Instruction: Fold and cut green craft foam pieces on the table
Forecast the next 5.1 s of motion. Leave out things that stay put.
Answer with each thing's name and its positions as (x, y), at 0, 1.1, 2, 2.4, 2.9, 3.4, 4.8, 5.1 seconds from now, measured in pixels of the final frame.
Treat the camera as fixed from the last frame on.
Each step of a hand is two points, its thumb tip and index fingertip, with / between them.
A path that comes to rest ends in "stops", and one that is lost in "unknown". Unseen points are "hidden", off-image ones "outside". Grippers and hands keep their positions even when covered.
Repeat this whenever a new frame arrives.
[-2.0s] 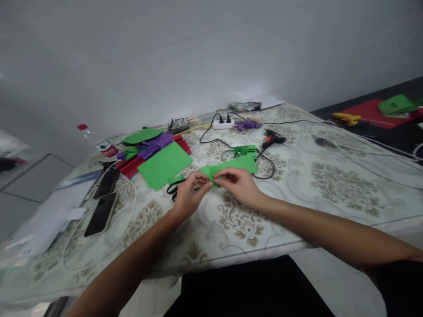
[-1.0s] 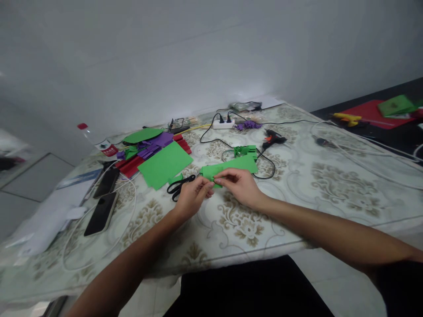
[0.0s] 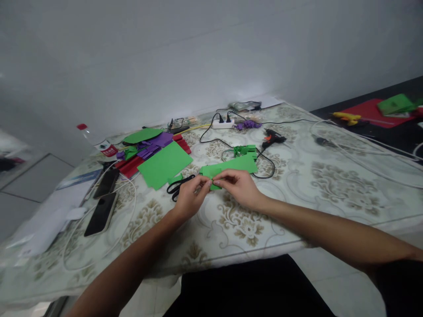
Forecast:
left hand: (210, 183)/(211, 185) (209, 184)/(205, 180) (207, 182)/(204, 181) (207, 182)/(204, 180) (209, 183)/(207, 183) (209, 183)/(207, 184) (207, 183)/(204, 187) (209, 185)/(206, 189)
right hand: (214, 182)/(212, 181) (213, 182)/(216, 177) (216, 180)/(219, 174) (212, 182)/(218, 182) (213, 181)/(219, 185) (213, 182)/(219, 186) (212, 181)/(215, 185) (211, 183)/(214, 189)

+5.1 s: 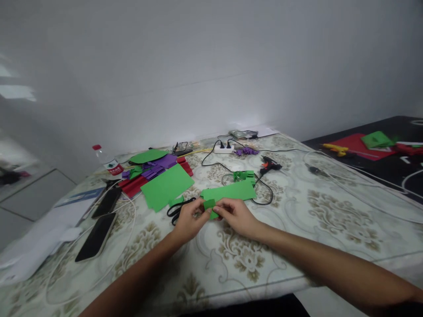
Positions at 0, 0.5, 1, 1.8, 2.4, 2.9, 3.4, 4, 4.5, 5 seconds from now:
left hand: (209, 209)/(207, 213) (209, 210)/(205, 214) (208, 211)/(204, 215) (208, 210)/(204, 214) (209, 211)/(204, 217) (210, 209)/(206, 215) (209, 207)/(208, 208) (209, 207)/(210, 205) (210, 205)/(209, 207) (211, 208)/(208, 209)
right hand: (212, 208)/(214, 213) (212, 208)/(213, 213) (214, 209)/(221, 214) (212, 210)/(218, 211) (212, 210)/(219, 211) (213, 208)/(218, 208) (213, 205)/(217, 205) (214, 207)/(213, 204) (212, 209)/(218, 210) (213, 209)/(220, 198)

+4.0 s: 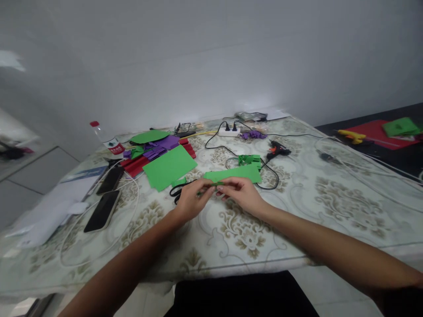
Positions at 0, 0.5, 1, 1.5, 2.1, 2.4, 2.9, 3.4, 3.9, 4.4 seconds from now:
right hand: (218, 189)/(216, 186) (216, 191)/(222, 193) (217, 191)/(224, 181) (219, 187)/(218, 180) (216, 192)/(216, 189) (216, 192)/(217, 186) stops

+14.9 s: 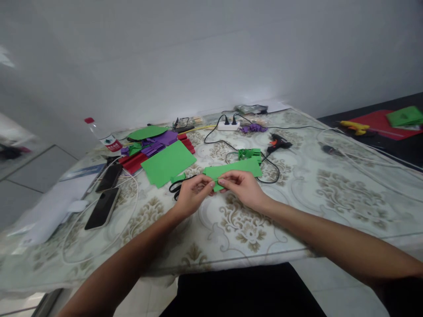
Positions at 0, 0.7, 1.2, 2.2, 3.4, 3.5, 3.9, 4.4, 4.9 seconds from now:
right hand: (217, 182)/(217, 181) (216, 184)/(216, 185) (216, 184)/(218, 185) (220, 190)/(219, 190) (218, 189)/(219, 189) (217, 188)/(218, 189) (215, 188)/(218, 188) (214, 188)/(218, 189) (217, 185)/(221, 187)

